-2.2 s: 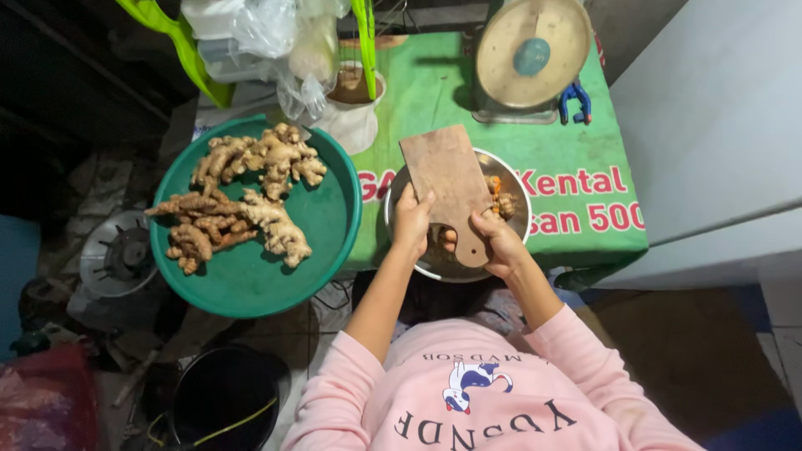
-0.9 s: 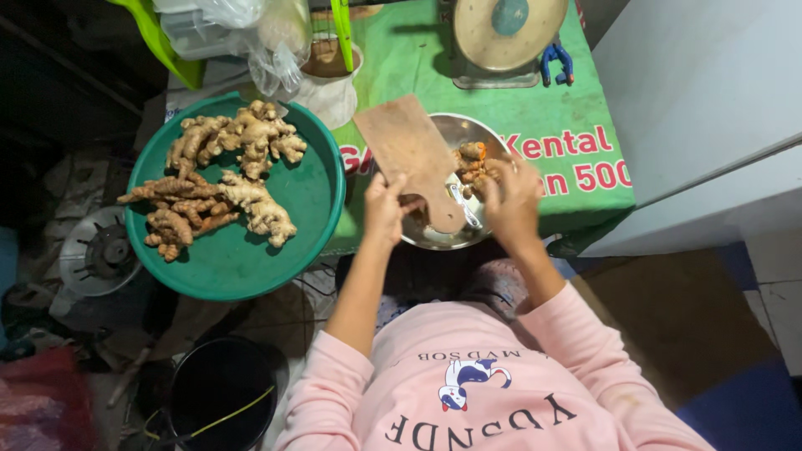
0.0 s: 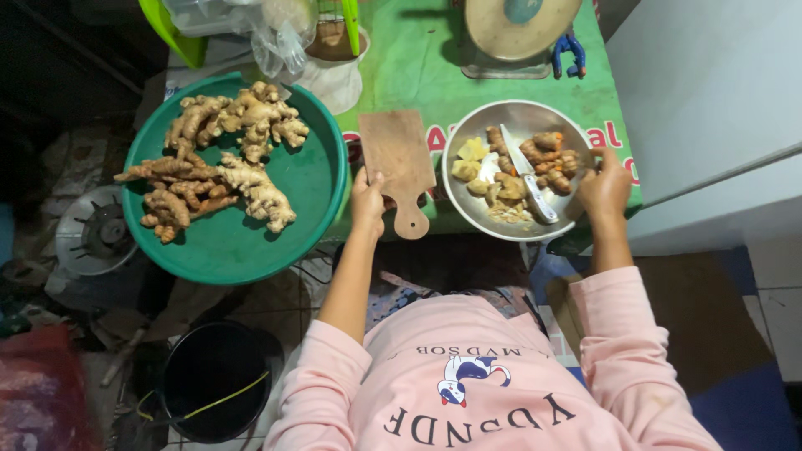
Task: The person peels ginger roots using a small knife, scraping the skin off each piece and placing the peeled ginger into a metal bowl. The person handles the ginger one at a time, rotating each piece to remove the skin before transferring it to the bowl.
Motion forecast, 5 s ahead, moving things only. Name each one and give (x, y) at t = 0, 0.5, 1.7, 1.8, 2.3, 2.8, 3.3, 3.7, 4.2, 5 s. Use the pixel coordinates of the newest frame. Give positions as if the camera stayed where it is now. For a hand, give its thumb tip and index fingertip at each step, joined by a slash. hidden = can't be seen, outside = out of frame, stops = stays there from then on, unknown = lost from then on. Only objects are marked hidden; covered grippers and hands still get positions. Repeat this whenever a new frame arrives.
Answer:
wooden cutting board: (397, 163) (415, 173) (416, 164) (416, 163) (418, 165) (408, 166) stops
small knife: (526, 173) (526, 173) (545, 136) (566, 114) (546, 129) (427, 131) (392, 144) (387, 141) (380, 128) (372, 132)
knobby ginger piece: (510, 187) (510, 187) (510, 187) (510, 187) (524, 190) (425, 179) (399, 181) stops
left hand: (379, 172)/(382, 164) (402, 186)/(393, 175) (448, 210)/(446, 194) (447, 210)/(446, 194) (454, 211)/(453, 198) (423, 183)/(425, 172) (401, 180)/(397, 172) (405, 187)/(399, 172) (404, 187)/(400, 168) (403, 189)/(398, 179)
right hand: (592, 170)/(593, 152) (590, 169)/(594, 156) (520, 186)/(524, 176) (541, 180)/(552, 172) (517, 198)/(541, 182) (426, 188)/(444, 177) (436, 217)/(431, 185) (434, 225)/(426, 194) (435, 225)/(426, 198) (433, 227)/(427, 203)

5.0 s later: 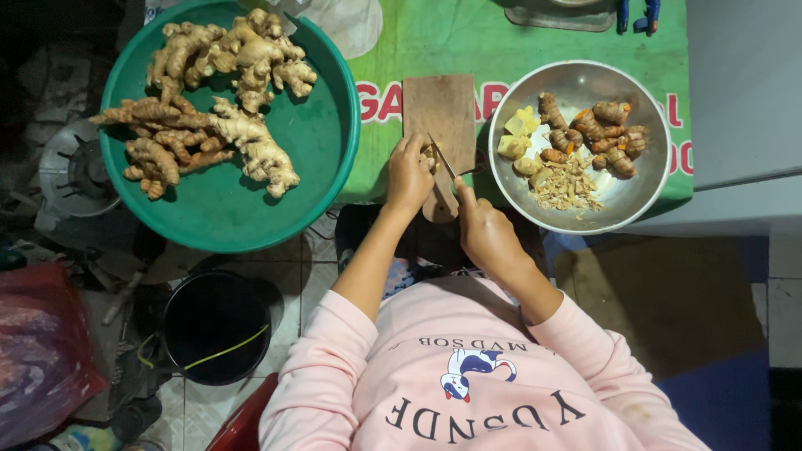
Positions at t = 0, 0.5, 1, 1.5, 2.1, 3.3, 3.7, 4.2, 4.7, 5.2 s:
small knife: (450, 173) (442, 154) (449, 180) (440, 154) (451, 173) (469, 170) (465, 165) (499, 174) (525, 172) (532, 185)
knobby ginger piece: (429, 158) (429, 151) (428, 152) (431, 149) (430, 155) (443, 154) (445, 154) (432, 145) (417, 135) (400, 124)
small ginger slice: hidden hidden hidden hidden (457, 138) (457, 138) (457, 138) (462, 147) (488, 131) (541, 157)
left hand: (432, 159)/(427, 147) (432, 160)/(429, 145) (431, 158)/(428, 146) (433, 158)/(431, 146) (432, 157)/(428, 146) (442, 154)/(431, 148) (439, 154)/(434, 144) (445, 150)/(442, 128) (475, 128)/(473, 116) (495, 164)/(493, 147)
right hand: (462, 211)/(459, 183) (457, 196)/(451, 165) (461, 208)/(457, 179) (462, 197)/(451, 167) (467, 207)/(467, 177) (471, 201)/(478, 172) (473, 203)/(475, 171) (495, 199)/(503, 169) (516, 200)/(526, 191) (525, 197)/(517, 200)

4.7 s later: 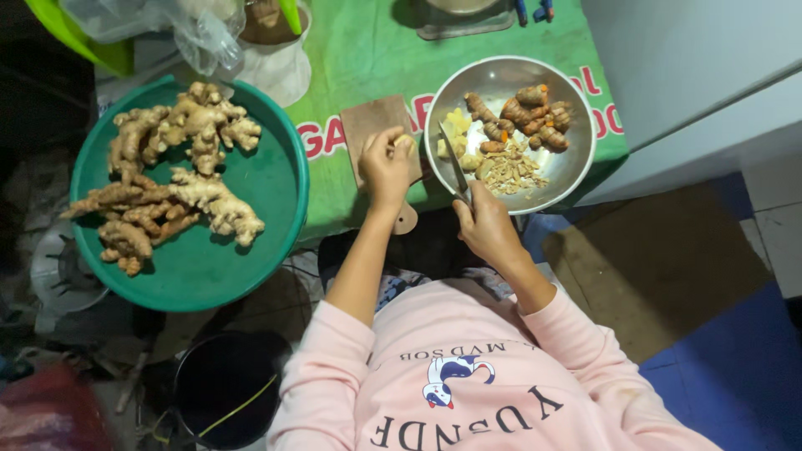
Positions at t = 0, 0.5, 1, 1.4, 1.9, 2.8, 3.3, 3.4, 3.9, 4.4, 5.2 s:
wooden cutting board: (380, 148) (380, 148) (380, 148) (380, 148) (380, 148) (346, 154) (325, 153) (325, 153) (316, 153) stops
metal bowl: (510, 135) (510, 135) (510, 135) (510, 135) (510, 135) (479, 149) (448, 160) (448, 160) (441, 159) stops
small knife: (457, 172) (469, 181) (528, 155) (521, 162) (470, 191) (432, 207) (401, 222) (403, 218) (492, 144) (464, 214) (417, 208)
knobby ginger piece: (314, 170) (290, 163) stops
small ginger slice: (403, 145) (442, 159) (434, 167) (424, 176) (403, 197) (403, 197) (403, 197) (403, 197) (398, 186) (395, 178) (372, 190)
left hand: (406, 143)/(401, 133) (432, 171)/(426, 156) (475, 171)/(481, 161) (490, 163)/(488, 157) (386, 174)/(390, 159) (373, 200)/(373, 191) (352, 202)/(353, 192) (353, 202)/(353, 186) (430, 193)/(439, 176) (419, 191)/(417, 176) (402, 196)/(402, 175)
right hand: (456, 200)/(464, 189) (465, 194)/(461, 199) (518, 179)/(529, 176) (510, 187)/(518, 179) (463, 226)/(481, 210) (451, 223)/(452, 221) (421, 240)/(422, 234) (417, 240)/(423, 230) (481, 159)/(476, 156) (460, 187)/(446, 184) (424, 225)/(421, 182)

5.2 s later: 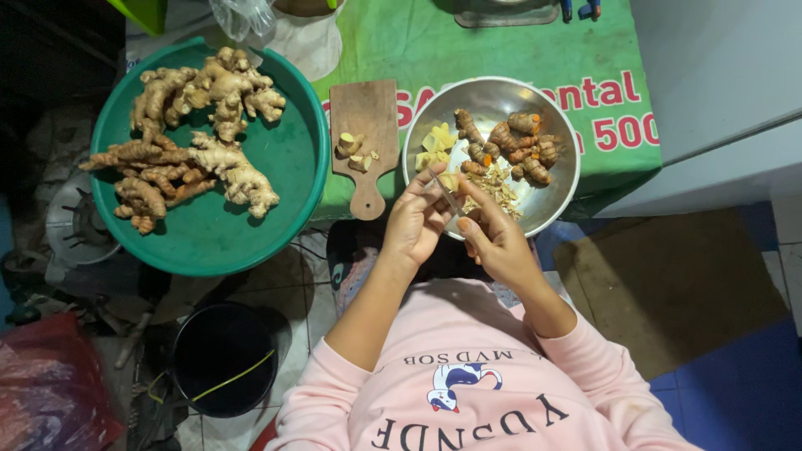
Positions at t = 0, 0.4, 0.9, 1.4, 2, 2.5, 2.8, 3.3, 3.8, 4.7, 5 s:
small knife: (454, 203) (452, 201) (450, 199) (446, 197) (446, 196) (449, 196) (447, 195) (449, 197) (446, 199) (498, 216) (459, 197)
small ginger slice: (447, 183) (448, 179) (445, 179) (441, 185) (440, 187) (441, 189) (439, 192) (445, 198) (440, 200) (456, 196) (441, 197)
left hand: (438, 190)/(440, 168) (437, 195)/(437, 171) (435, 193)/(432, 176) (434, 192)/(428, 179) (434, 194)/(431, 182) (437, 196)/(437, 183) (440, 199)/(441, 182) (448, 204)/(455, 185) (450, 207)/(455, 185) (446, 199)/(455, 182) (445, 201)/(452, 183)
right hand: (459, 222)/(461, 178) (457, 220)/(459, 181) (456, 221)/(457, 185) (454, 222)/(455, 186) (457, 218)/(455, 194) (457, 219)/(455, 186) (459, 219)/(455, 193) (462, 217)/(460, 203) (459, 220)/(462, 202) (493, 188)/(488, 185) (468, 216)/(467, 183)

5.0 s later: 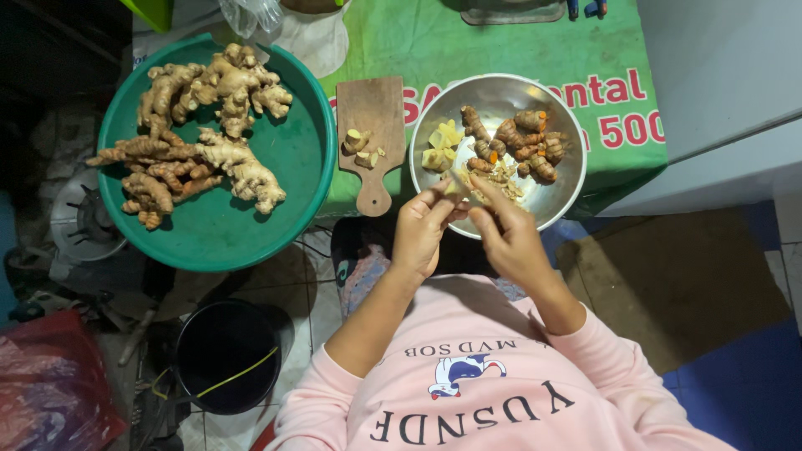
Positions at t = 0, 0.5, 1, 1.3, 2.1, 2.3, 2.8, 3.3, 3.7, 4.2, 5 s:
small knife: (466, 194) (453, 210) (454, 207) (458, 198) (473, 197) (482, 196) (458, 205) (460, 201) (465, 199) (469, 202) (499, 195)
small ginger slice: (456, 185) (450, 194) (454, 199) (455, 206) (459, 204) (462, 201) (457, 193) (457, 195) (456, 201) stops
left hand: (451, 198)/(459, 181) (449, 209)/(453, 187) (451, 210)/(458, 199) (456, 212)/(459, 196) (460, 210)/(466, 196) (460, 209)/(466, 190) (450, 205)/(458, 186) (450, 201)/(460, 187) (453, 205)/(464, 192) (455, 207)/(465, 201) (446, 205)/(443, 204)
right hand: (475, 213)/(474, 180) (463, 229)/(461, 195) (464, 225)/(462, 207) (471, 219)/(466, 201) (490, 214)/(480, 205) (495, 208)/(483, 195) (472, 228)/(469, 190) (473, 228)/(467, 190) (475, 223)/(468, 194) (480, 217)/(470, 197) (505, 200)/(499, 171)

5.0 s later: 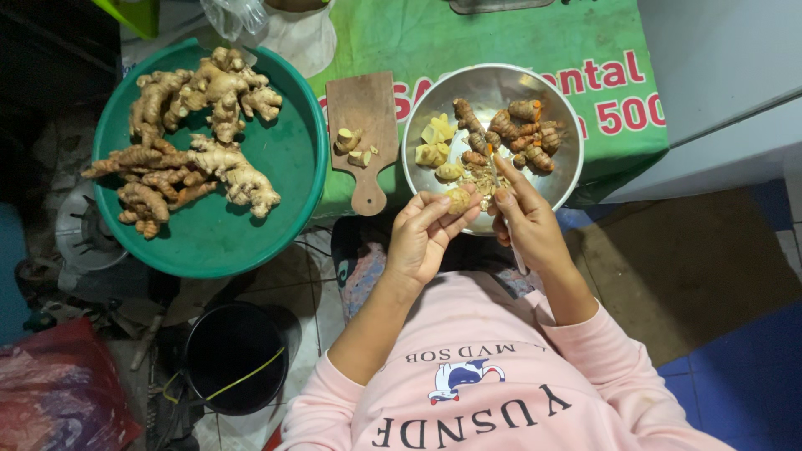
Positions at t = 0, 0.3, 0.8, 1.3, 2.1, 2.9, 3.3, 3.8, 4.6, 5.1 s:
small knife: (497, 188) (460, 196) (452, 202) (455, 197) (464, 199) (498, 195) (455, 205) (482, 199) (451, 207) (453, 194)
left hand: (443, 201)/(440, 201) (442, 202)/(435, 198) (444, 204)/(438, 202) (448, 206)/(439, 211) (447, 203)/(440, 207) (441, 194)/(452, 180) (444, 204)/(449, 183) (439, 193)/(447, 176) (438, 197)/(448, 183) (445, 197)/(456, 184)
right hand: (503, 193)/(496, 164) (474, 222)/(474, 178) (463, 227)/(460, 195) (467, 218)/(461, 202) (477, 217)/(466, 193) (492, 196)/(491, 163) (467, 228)/(466, 183) (487, 204)/(480, 182) (463, 227)/(457, 188) (465, 219)/(461, 194)

